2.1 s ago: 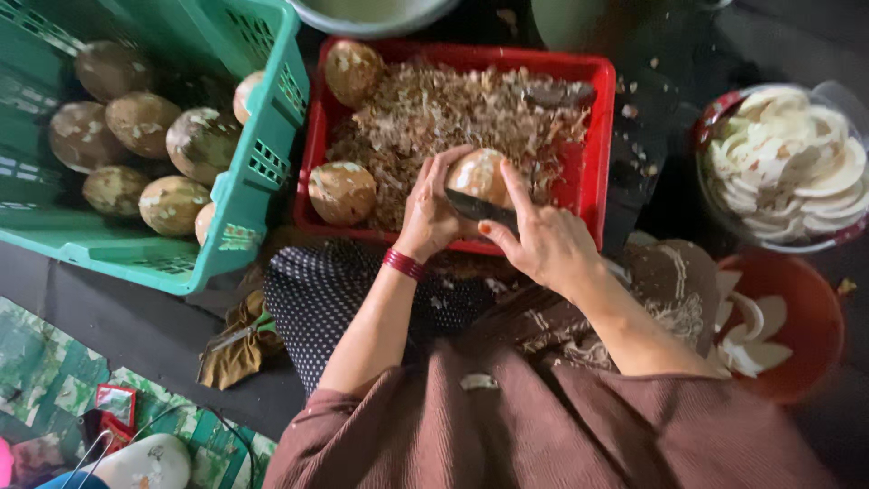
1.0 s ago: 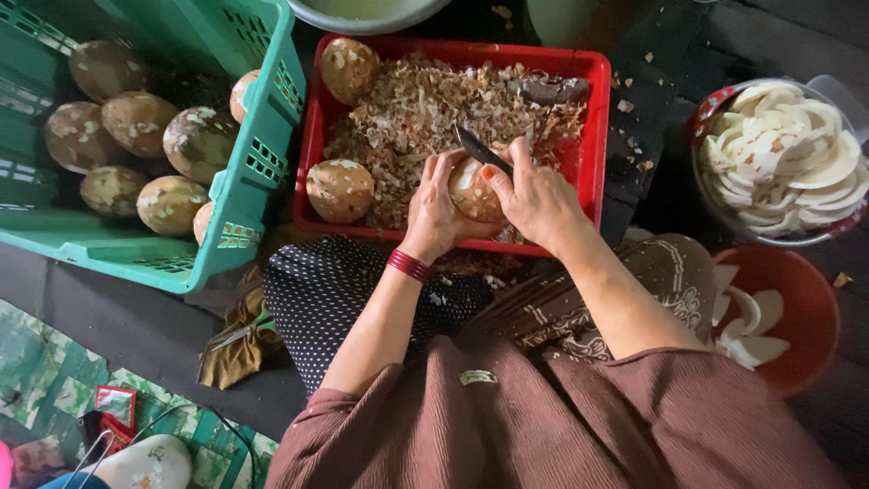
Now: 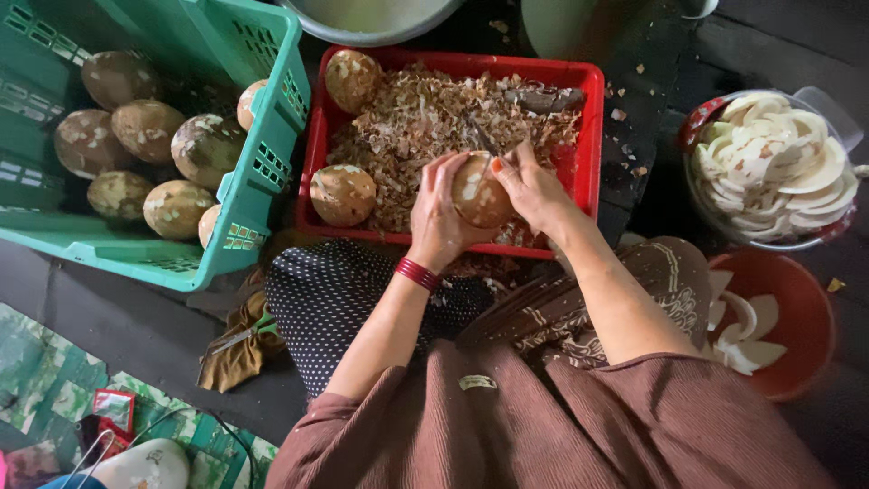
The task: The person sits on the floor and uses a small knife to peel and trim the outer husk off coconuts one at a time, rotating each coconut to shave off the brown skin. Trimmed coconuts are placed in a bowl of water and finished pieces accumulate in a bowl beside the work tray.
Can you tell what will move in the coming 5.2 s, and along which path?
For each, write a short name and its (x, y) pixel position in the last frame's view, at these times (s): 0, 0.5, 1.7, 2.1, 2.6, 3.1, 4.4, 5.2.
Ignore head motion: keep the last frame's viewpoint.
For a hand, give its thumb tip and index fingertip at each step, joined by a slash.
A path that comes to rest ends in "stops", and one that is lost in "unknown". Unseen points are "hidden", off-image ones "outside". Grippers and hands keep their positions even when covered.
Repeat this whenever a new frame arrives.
small dark-bladed knife: (497, 159) (538, 223) (535, 222) (505, 177) (499, 205) (506, 190) (497, 205) (532, 215)
left hand: (501, 226)/(464, 154) (495, 228)/(440, 145) (489, 229)/(445, 148) (496, 218)/(450, 144) (490, 220)/(451, 143) (501, 221)/(454, 150) stops
right hand: (493, 157)/(502, 165) (521, 179)/(508, 176) (516, 161)/(514, 176) (496, 184)/(515, 161) (484, 208)/(511, 160) (496, 191)/(520, 160) (478, 208)/(518, 160) (510, 166)/(499, 162)

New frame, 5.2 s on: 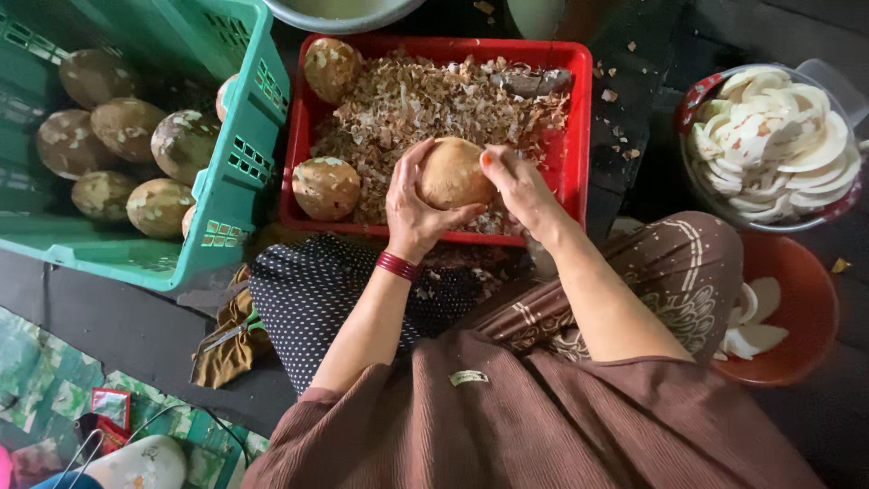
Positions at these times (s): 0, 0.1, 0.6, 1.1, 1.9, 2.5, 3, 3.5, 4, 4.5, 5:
small dark-bladed knife: (516, 204) (516, 205) (526, 207) (484, 191) (507, 199) (521, 205) (478, 187) (488, 153) (476, 176) (519, 181) (484, 174)
left hand: (483, 207)/(429, 139) (484, 208)/(424, 137) (471, 210)/(419, 140) (475, 213)/(425, 138) (483, 220)/(435, 143) (479, 213)/(420, 138) (474, 207)/(427, 130) (480, 203)/(437, 132) (472, 199)/(433, 136) (481, 209)/(437, 135) (475, 202)/(445, 128)
right hand: (490, 153)/(482, 150) (487, 157)/(476, 161) (491, 151)/(490, 160) (471, 196)/(492, 141) (494, 154)/(486, 148) (496, 154)/(486, 163) (458, 196)/(493, 136) (466, 162)/(489, 148) (458, 183)/(485, 138) (486, 149)/(491, 137) (466, 179)/(489, 137)

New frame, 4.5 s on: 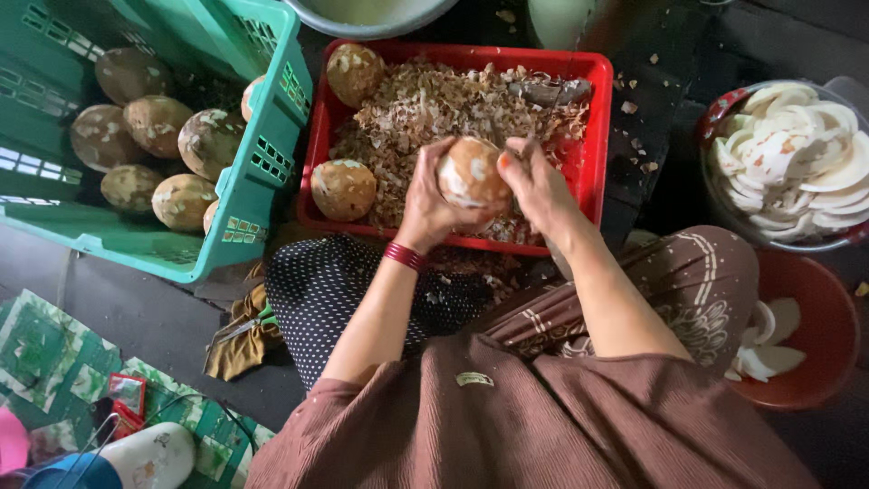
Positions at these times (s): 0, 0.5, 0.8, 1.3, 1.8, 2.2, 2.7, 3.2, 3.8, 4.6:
small dark-bladed knife: (535, 190) (501, 182) (535, 193) (504, 183) (502, 184) (500, 187) (522, 189) (534, 197) (539, 207) (499, 204)
left hand: (496, 216)/(455, 142) (490, 209)/(464, 135) (497, 217)/(464, 145) (493, 213)/(464, 144) (498, 217)/(449, 135) (489, 206)/(462, 136) (499, 211)/(456, 143) (498, 216)/(457, 145) (497, 226)/(438, 145) (495, 208)/(464, 136)
right hand: (503, 157)/(509, 145) (482, 186)/(507, 145) (503, 152)/(502, 148) (486, 188)/(511, 154) (495, 181)/(509, 154) (483, 194)/(510, 147) (496, 165)/(505, 149) (514, 145)/(504, 165) (520, 153)/(500, 152) (481, 209)/(521, 148)

